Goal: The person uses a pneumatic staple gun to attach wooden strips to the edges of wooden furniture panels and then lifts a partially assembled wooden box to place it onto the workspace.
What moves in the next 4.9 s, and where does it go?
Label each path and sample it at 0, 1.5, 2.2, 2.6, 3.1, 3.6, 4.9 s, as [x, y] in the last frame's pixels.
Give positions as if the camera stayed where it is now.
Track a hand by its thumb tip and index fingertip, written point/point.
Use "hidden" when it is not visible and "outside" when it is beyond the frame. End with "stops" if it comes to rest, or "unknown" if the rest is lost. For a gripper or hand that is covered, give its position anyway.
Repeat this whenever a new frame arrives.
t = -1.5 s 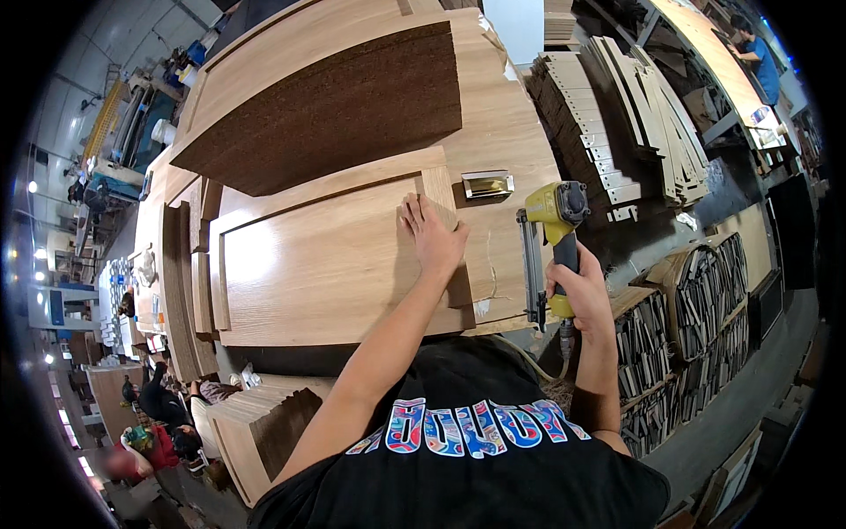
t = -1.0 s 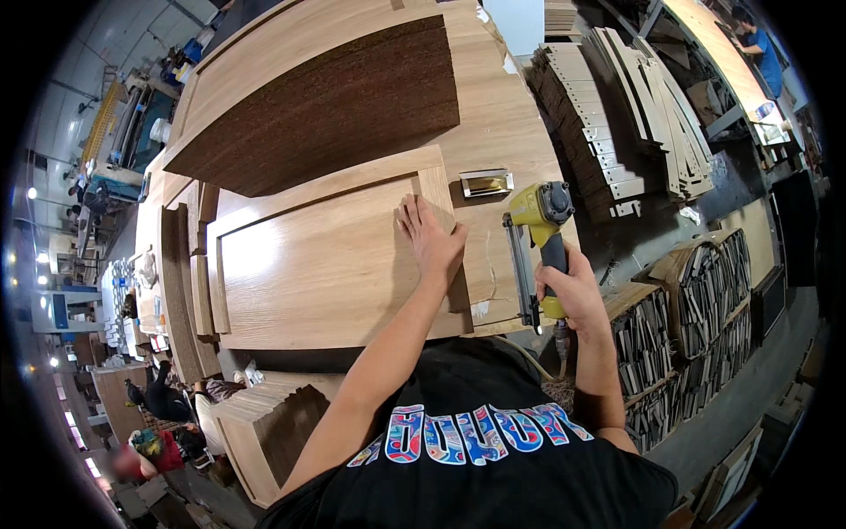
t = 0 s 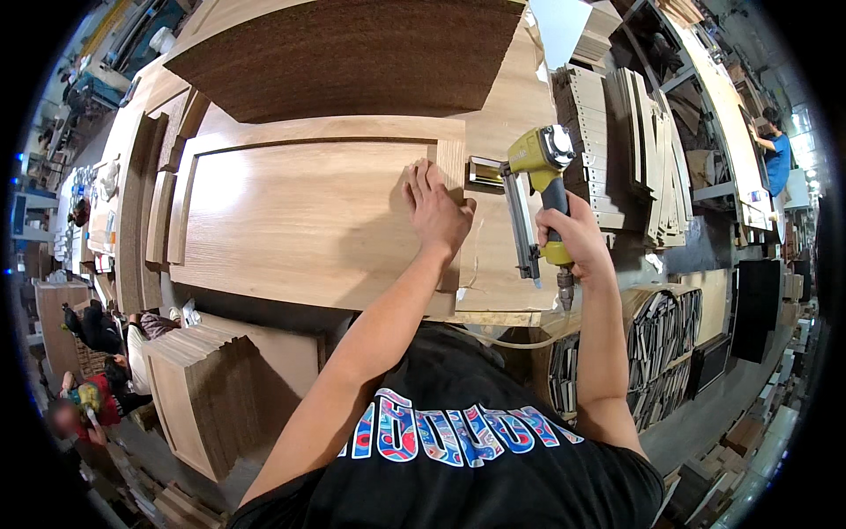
yellow pneumatic staple gun: [542, 181] [506, 134] [518, 221] [508, 239] [506, 247] stops
short wooden strip: [452, 196] [455, 232] [446, 235] [432, 217] [443, 205] [440, 199] [429, 216]
left hand: [467, 198]/[429, 163] [467, 170]/[429, 144] [465, 169]/[429, 147] [455, 142]/[427, 108] [449, 175]/[440, 118] [440, 181]/[433, 118] [436, 177]/[433, 114]
right hand: [538, 215]/[541, 215] [506, 160]/[511, 166] [518, 251]/[533, 222] [481, 252]/[513, 231] [429, 234]/[469, 210] [442, 203]/[466, 185] [447, 287]/[456, 276]

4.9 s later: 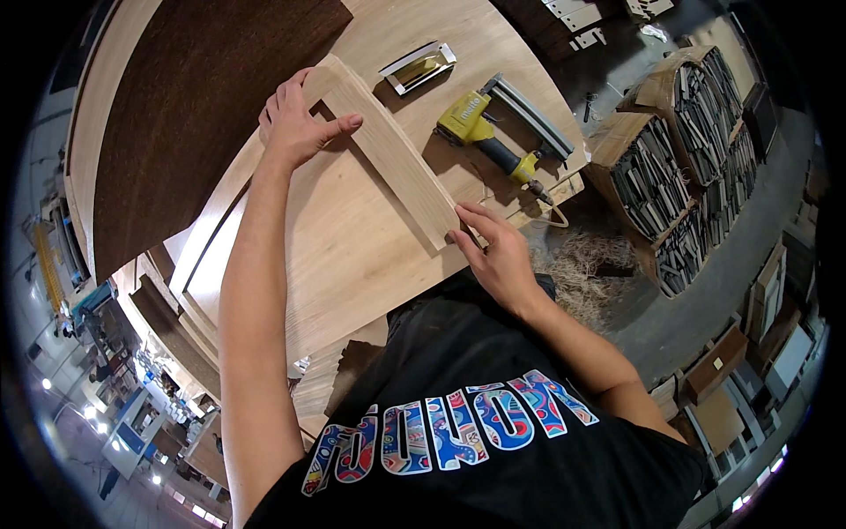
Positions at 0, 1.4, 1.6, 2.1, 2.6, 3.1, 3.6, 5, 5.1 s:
yellow pneumatic staple gun: [496, 132] [339, 77] [347, 76] [380, 83] [412, 130] [450, 186] [457, 205] [499, 254] [500, 254]
short wooden strip: [393, 163] [423, 146] [426, 145] [426, 145] [428, 150] [425, 138] stops
left hand: [364, 126]/[307, 72] [378, 113]/[319, 68] [367, 113]/[320, 65] [385, 116]/[322, 67] [386, 114]/[324, 66] [385, 111]/[323, 66] [390, 112]/[327, 60] stops
right hand: [458, 232]/[460, 211] [371, 106]/[376, 98] [376, 108]/[381, 100] [408, 123]/[423, 121] [437, 174]/[434, 152] [466, 232]/[477, 209] [465, 250]/[474, 229] [496, 300]/[503, 275] [497, 300]/[503, 276]

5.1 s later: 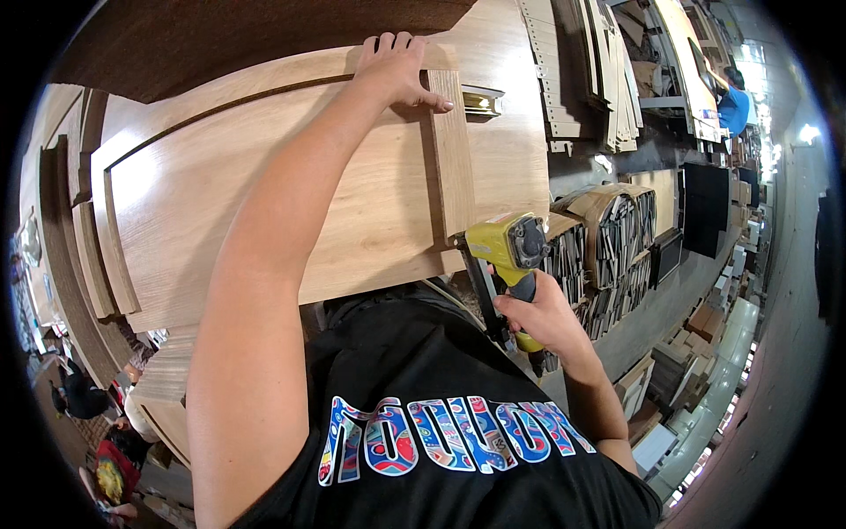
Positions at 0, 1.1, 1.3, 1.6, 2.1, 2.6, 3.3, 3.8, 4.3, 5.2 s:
yellow pneumatic staple gun: [506, 264] [556, 262] [554, 258] [556, 239] [526, 164] [516, 168] [511, 175] [511, 175] [511, 175] [553, 173]
short wooden strip: [452, 155] [437, 137] [441, 144] [439, 143] [435, 147] [449, 160] [444, 157] [441, 153] [447, 158] [447, 158]
left hand: [445, 115]/[420, 40] [414, 213]/[455, 201] [417, 218]/[457, 210] [419, 218]/[456, 211] [419, 225]/[457, 211] [428, 204]/[448, 160] [382, 165]/[388, 126] [395, 170]/[401, 137] [405, 169]/[411, 139] [415, 167]/[408, 136]
right hand: [496, 301]/[496, 285] [543, 283]/[546, 266] [544, 282]/[545, 256] [550, 266]/[553, 239] [509, 196]/[547, 166] [485, 185]/[518, 165] [420, 198]/[456, 165] [440, 174]/[447, 153] [457, 164]/[447, 154] [548, 192]/[539, 179]

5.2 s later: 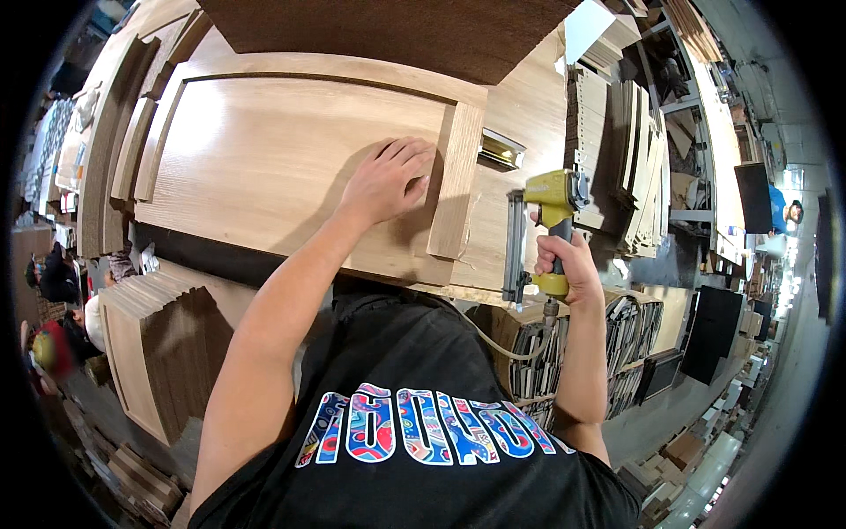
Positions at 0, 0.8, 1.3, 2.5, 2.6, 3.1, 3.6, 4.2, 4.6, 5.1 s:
yellow pneumatic staple gun: [549, 221] [492, 183] [485, 181] [565, 243] [565, 244] [568, 242] [564, 234] [564, 213] [539, 185] [483, 98]
short wooden strip: [457, 180] [457, 180] [457, 180] [456, 179] [456, 178] [457, 178] [463, 162] [463, 158] [456, 181] [456, 181]
left hand: [426, 180]/[429, 152] [425, 179]/[426, 153] [425, 176]/[430, 150] [464, 212]/[430, 155] [464, 212]/[432, 156] [462, 212]/[434, 157] [473, 176]/[441, 124] [477, 169]/[448, 119] [442, 179]/[434, 139] [428, 187]/[428, 154]
right hand: [540, 237]/[535, 226] [498, 221]/[489, 202] [500, 221]/[489, 202] [533, 264]/[540, 263] [531, 266]/[538, 265] [532, 263]/[533, 259] [525, 259]/[530, 258] [529, 247]/[534, 243] [519, 224]/[525, 219] [499, 159]/[507, 161]

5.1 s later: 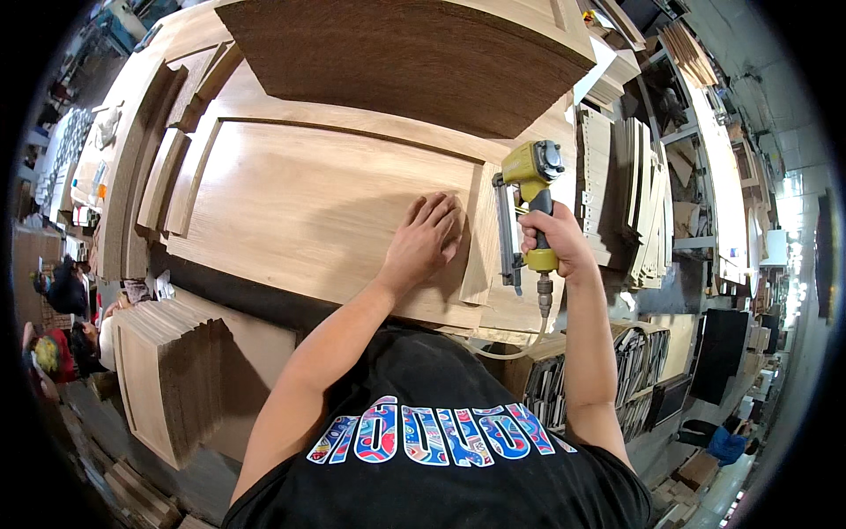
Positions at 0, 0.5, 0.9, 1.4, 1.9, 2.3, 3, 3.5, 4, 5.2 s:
yellow pneumatic staple gun: [530, 192] [522, 194] [522, 211] [547, 251] [528, 259] [524, 279] stops
long wooden strip: hidden hidden hidden hidden [99, 183] [115, 163] [117, 157] [198, 288] [327, 290] [366, 300]
left hand: [456, 239]/[456, 209] [457, 237]/[457, 210] [458, 237]/[459, 210] [455, 244]/[458, 218] [222, 211]/[216, 194] [132, 190]/[111, 193] [104, 239]/[90, 236] [199, 266]/[199, 264] [246, 277]/[240, 246] [413, 315]/[430, 282]
right hand: [522, 217]/[528, 217] [518, 220]/[512, 208] [522, 233]/[526, 234] [545, 271]/[567, 251] [535, 272]/[555, 260] [540, 277]/[557, 269] [367, 228]/[376, 192] [357, 332]/[342, 291] [350, 309]/[356, 269] [472, 314]/[476, 313]

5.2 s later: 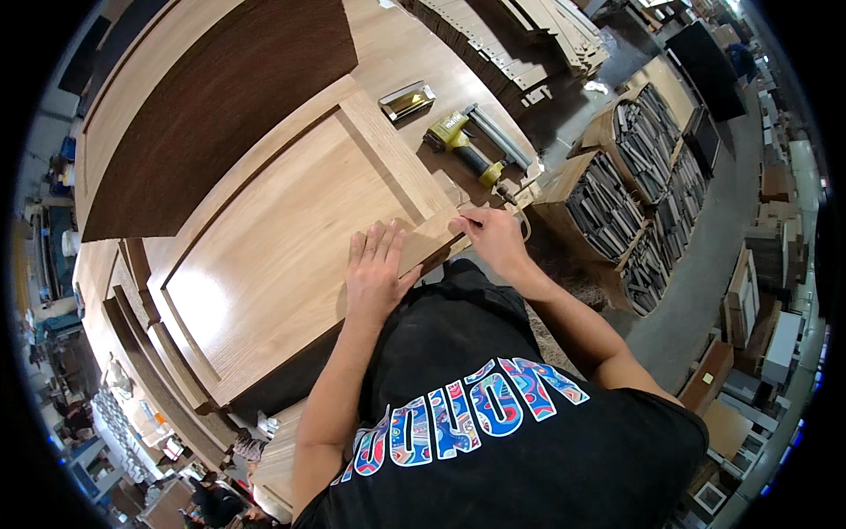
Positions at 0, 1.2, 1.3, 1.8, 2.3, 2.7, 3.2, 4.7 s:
yellow pneumatic staple gun: [469, 143] [461, 139] [463, 139] [526, 192] [496, 225] [494, 224] [467, 241] [425, 277]
long wooden strip: [333, 308] [353, 293] [348, 300] [311, 314] [306, 312] [303, 314] [298, 321] [280, 341]
left hand: [416, 268]/[399, 232] [418, 264]/[401, 237] [421, 262]/[404, 234] [434, 263]/[415, 229] [425, 255]/[416, 230] [427, 257]/[419, 230] [436, 263]/[418, 224] [327, 339]/[315, 310]
right hand: [457, 222]/[461, 218] [473, 175]/[479, 127] [474, 172]/[485, 125] [536, 237]/[515, 207] [513, 270]/[493, 238] [511, 271]/[495, 242] [492, 288]/[481, 263] [442, 313]/[426, 283]

